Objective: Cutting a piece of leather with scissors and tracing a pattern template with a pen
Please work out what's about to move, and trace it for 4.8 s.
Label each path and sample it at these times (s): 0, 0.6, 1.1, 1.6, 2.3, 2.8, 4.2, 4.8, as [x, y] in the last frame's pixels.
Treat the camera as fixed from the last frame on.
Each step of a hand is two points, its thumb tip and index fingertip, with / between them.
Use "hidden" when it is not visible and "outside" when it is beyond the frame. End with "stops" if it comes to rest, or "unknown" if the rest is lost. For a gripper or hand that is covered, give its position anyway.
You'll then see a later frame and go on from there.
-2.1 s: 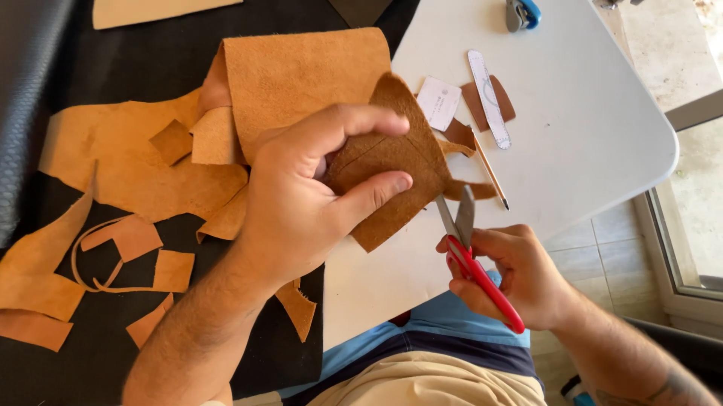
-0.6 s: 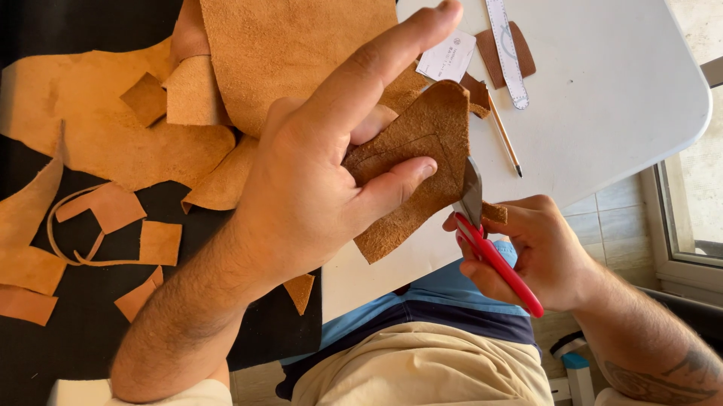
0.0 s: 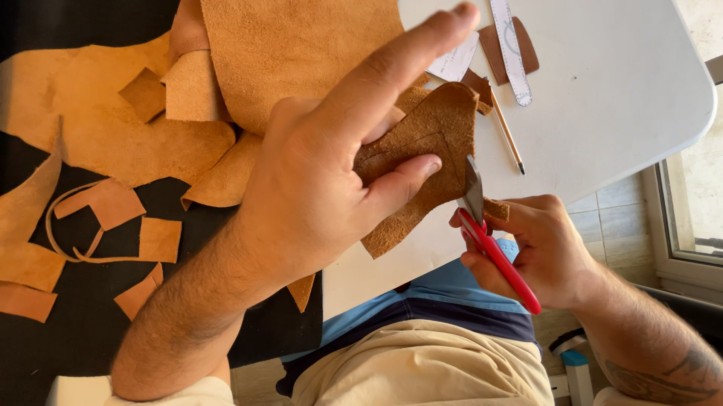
red-handled scissors: [476, 229] [473, 227] [472, 227] [470, 227] [471, 221] [469, 222] [466, 213] [469, 210]
brown leather piece with traced square: [418, 149] [420, 149] [418, 150] [420, 147] [420, 152] [418, 151] [423, 174] [424, 178]
left hand: [425, 165]/[456, 23] [427, 161]/[458, 33] [420, 166]/[459, 25] [435, 158]/[445, 13] [441, 164]/[434, 6] [442, 161]/[431, 7] [426, 140]/outside [430, 141]/outside
right hand: [463, 256]/[461, 230] [465, 249]/[462, 232] [464, 249]/[462, 228] [458, 257]/[456, 231] [459, 239]/[458, 224] [459, 240]/[455, 223] [448, 245]/[465, 237] [450, 228]/[481, 231]

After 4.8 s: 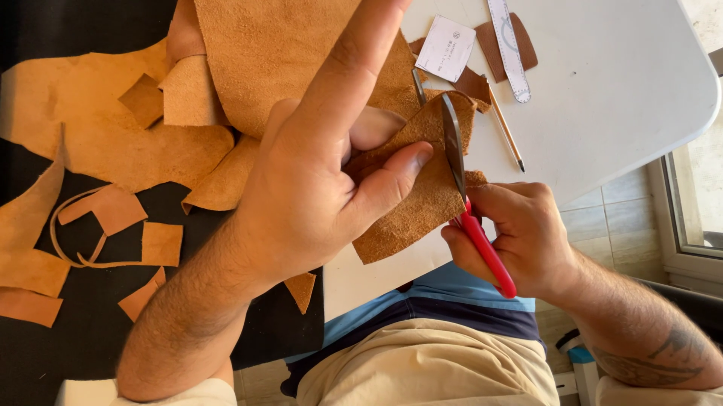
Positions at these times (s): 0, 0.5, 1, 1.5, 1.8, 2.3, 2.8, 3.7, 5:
red-handled scissors: [467, 210] [465, 209] [448, 179] [444, 194] [457, 186] [458, 192] [449, 193] [453, 161] [442, 186]
brown leather piece with traced square: [418, 180] [423, 179] [432, 103] [418, 111] [425, 118] [418, 126] [405, 131] [423, 79] [396, 113]
left hand: [423, 143]/outside [439, 144]/outside [430, 122]/[411, 109] [437, 117]/[433, 112] [446, 122]/[426, 140] [443, 131]/[437, 133] [431, 142]/[380, 165] [396, 68]/[356, 18] [432, 115]/[424, 87]
right hand: [448, 228]/[480, 231] [444, 222]/[475, 226] [427, 214]/[424, 197] [408, 223]/[429, 216] [425, 215]/[440, 214] [441, 218]/[468, 221] [434, 211]/[452, 217] [430, 193]/[426, 184] [428, 211]/[422, 195]

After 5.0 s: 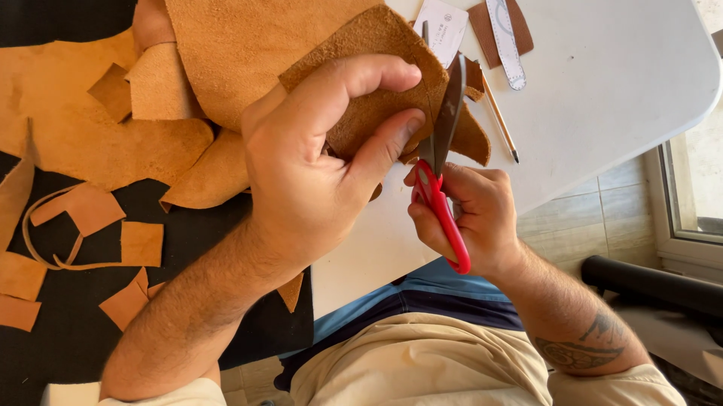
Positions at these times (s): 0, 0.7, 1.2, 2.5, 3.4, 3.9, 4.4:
red-handled scissors: [433, 178] [436, 184] [437, 194] [443, 195] [444, 192] [443, 191] [438, 189]
brown leather piece with traced square: [378, 101] [382, 106] [384, 112] [406, 123] [404, 126] [394, 120] [388, 114]
left hand: [418, 104]/[408, 73] [415, 113]/[412, 82] [421, 108]/[403, 88] [433, 123]/[425, 99] [430, 117]/[395, 87] [422, 108]/[383, 75] [417, 108]/[371, 47]
right hand: [419, 204]/[413, 187] [426, 209]/[420, 192] [426, 219]/[420, 200] [433, 217]/[429, 206] [431, 216]/[438, 208] [429, 214]/[429, 204] [426, 213]/[418, 200]

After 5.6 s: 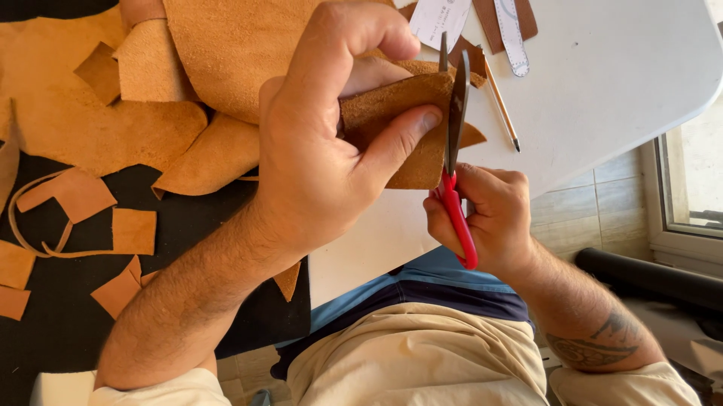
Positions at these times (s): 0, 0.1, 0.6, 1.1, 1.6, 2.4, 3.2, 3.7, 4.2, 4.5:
red-handled scissors: [448, 180] [449, 180] [446, 175] [449, 180] [437, 183] [446, 177] [449, 173] [450, 172] [519, 142] [609, 150]
brown leather piece with traced square: [401, 113] [397, 109] [397, 122] [398, 126] [390, 128] [390, 141] [392, 142] [390, 143] [385, 128] hidden
left hand: [426, 113]/[401, 55] [432, 107]/[396, 36] [429, 106]/[390, 53] [430, 112]/[396, 66] [426, 101]/[388, 58] [429, 112]/[393, 88] [431, 113]/[399, 94] [428, 114]/[395, 88] [401, 75]/[352, 77] [328, 4]/outside
right hand: [435, 201]/[447, 203] [433, 201]/[442, 200] [427, 204]/[456, 202] [434, 194]/[463, 207] [424, 198]/[438, 203] [432, 195]/[454, 199] [430, 186]/[455, 192] [425, 182]/[446, 188] [473, 180]/[492, 151] [561, 169]/[568, 139]

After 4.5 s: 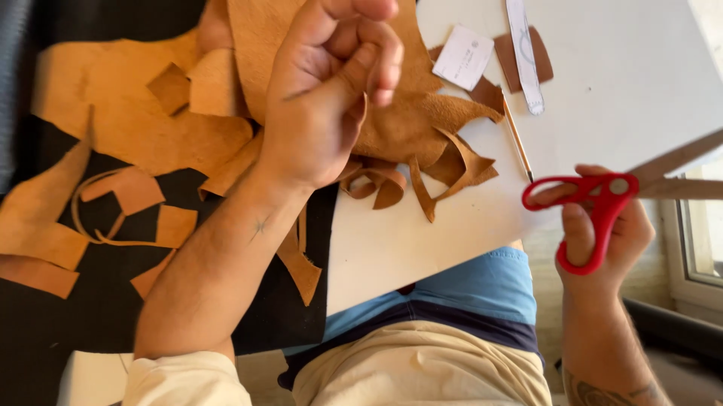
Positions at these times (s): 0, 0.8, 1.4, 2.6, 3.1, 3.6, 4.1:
red-handled scissors: [618, 186] [657, 111] outside hidden outside [704, 399] [701, 125]
angular tan leather scrap: [298, 266] [298, 266] [298, 266] [298, 266] [298, 266] [298, 266] [306, 305]
left hand: [380, 50]/[385, 17] [412, 97]/[380, 126] [574, 66]/[553, 86] [594, 333]/[607, 296] [543, 338]/[570, 397] [478, 362]/[500, 351] [330, 285]/[318, 241]
right hand: [572, 200]/[580, 174] [604, 148]/[668, 98] [675, 90]/outside outside unknown

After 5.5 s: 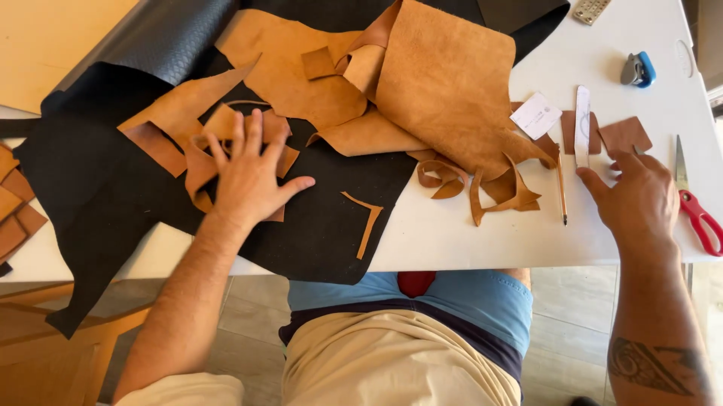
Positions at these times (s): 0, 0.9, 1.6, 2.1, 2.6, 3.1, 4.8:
white paper template strip: [582, 127] [605, 130] [424, 245] [428, 204] [403, 157] [532, 209] [590, 207]
flat tan leather sheet: [282, 70] [282, 70] [286, 49] [291, 52] [274, 48] [291, 61] [291, 61]
angular tan leather scrap: [201, 175] [142, 155] [162, 149] [162, 149] [162, 149] [162, 149] hidden
tan leather square with thin looped tail: [285, 160] hidden hidden hidden [201, 147] [201, 147] hidden
L-shaped pinkish leather scrap: [226, 124] hidden hidden [194, 120] [194, 120] [194, 120] hidden
left hand: [314, 181]/[282, 120] [223, 134]/[215, 124] [317, 129]/[319, 55] [314, 102]/[299, 47] [356, 101]/[350, 35] [406, 130]/[436, 113] unknown
right hand: [583, 172]/[610, 164] [626, 180]/[614, 167] [446, 233]/[444, 234] [443, 208]/[435, 210] [427, 187]/[426, 188] [511, 230]/[502, 225] [568, 228]/[569, 223]

